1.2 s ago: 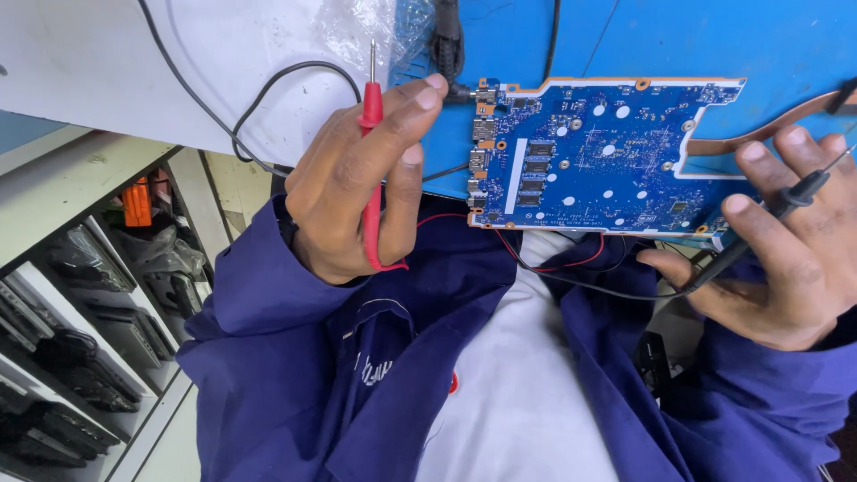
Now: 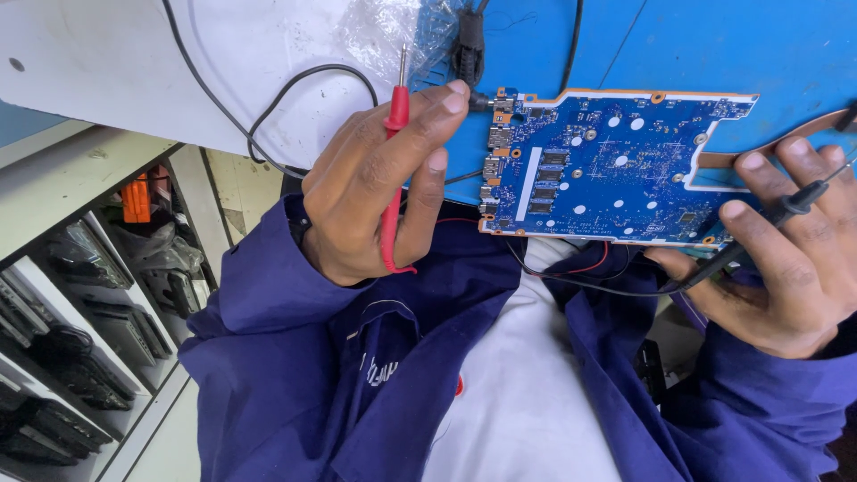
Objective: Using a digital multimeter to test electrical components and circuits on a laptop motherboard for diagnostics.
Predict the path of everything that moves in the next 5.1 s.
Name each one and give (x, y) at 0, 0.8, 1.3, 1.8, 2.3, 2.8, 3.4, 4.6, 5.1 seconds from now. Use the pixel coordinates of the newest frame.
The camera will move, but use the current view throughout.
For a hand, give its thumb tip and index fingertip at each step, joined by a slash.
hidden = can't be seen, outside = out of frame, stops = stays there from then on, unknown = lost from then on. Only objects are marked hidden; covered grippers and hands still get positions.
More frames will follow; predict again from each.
blue laptop motherboard: (605, 166) (605, 166) (605, 166) (605, 166) (589, 165) (590, 178) (649, 181) (632, 164) (631, 174)
red multimeter probe: (395, 154) (395, 147) (402, 140) (413, 147) (421, 159) (385, 191) (383, 271) (417, 219) (431, 223)
black multimeter probe: (773, 218) (768, 221) outside (846, 194) (676, 238) (689, 268) outside hidden (659, 265)
black power cable with plug: (467, 60) (467, 60) (467, 60) (467, 60) (467, 60) (472, 61) (449, 221) (454, 218) hidden
left hand: (430, 146)/(445, 112) (433, 144)/(446, 109) (446, 135)/(458, 95) (454, 142)/(472, 105) (469, 157)/(488, 117) (447, 187)/(457, 142) (445, 298)/(459, 218) (472, 218)/(481, 189) (482, 226)/(494, 202)
right hand: (665, 261)/(731, 211) (660, 259)/(729, 208) (799, 220)/(854, 150) (718, 229)/(792, 175) (603, 274)/(646, 217) (621, 286)/(648, 257) (836, 212)/(838, 194) unknown

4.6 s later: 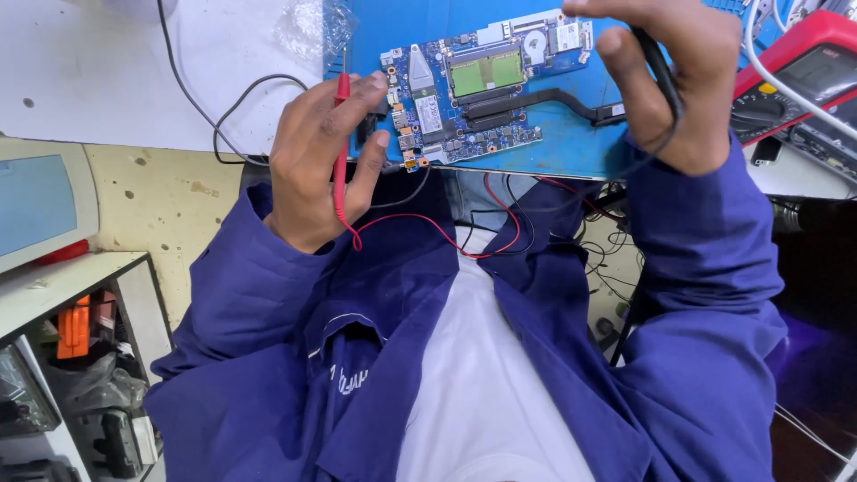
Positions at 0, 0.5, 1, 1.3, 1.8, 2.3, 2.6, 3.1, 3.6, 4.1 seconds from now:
black multimeter probe: hidden (534, 165) (509, 166) (511, 165) (516, 164) (513, 161) (516, 161) (523, 151) stops

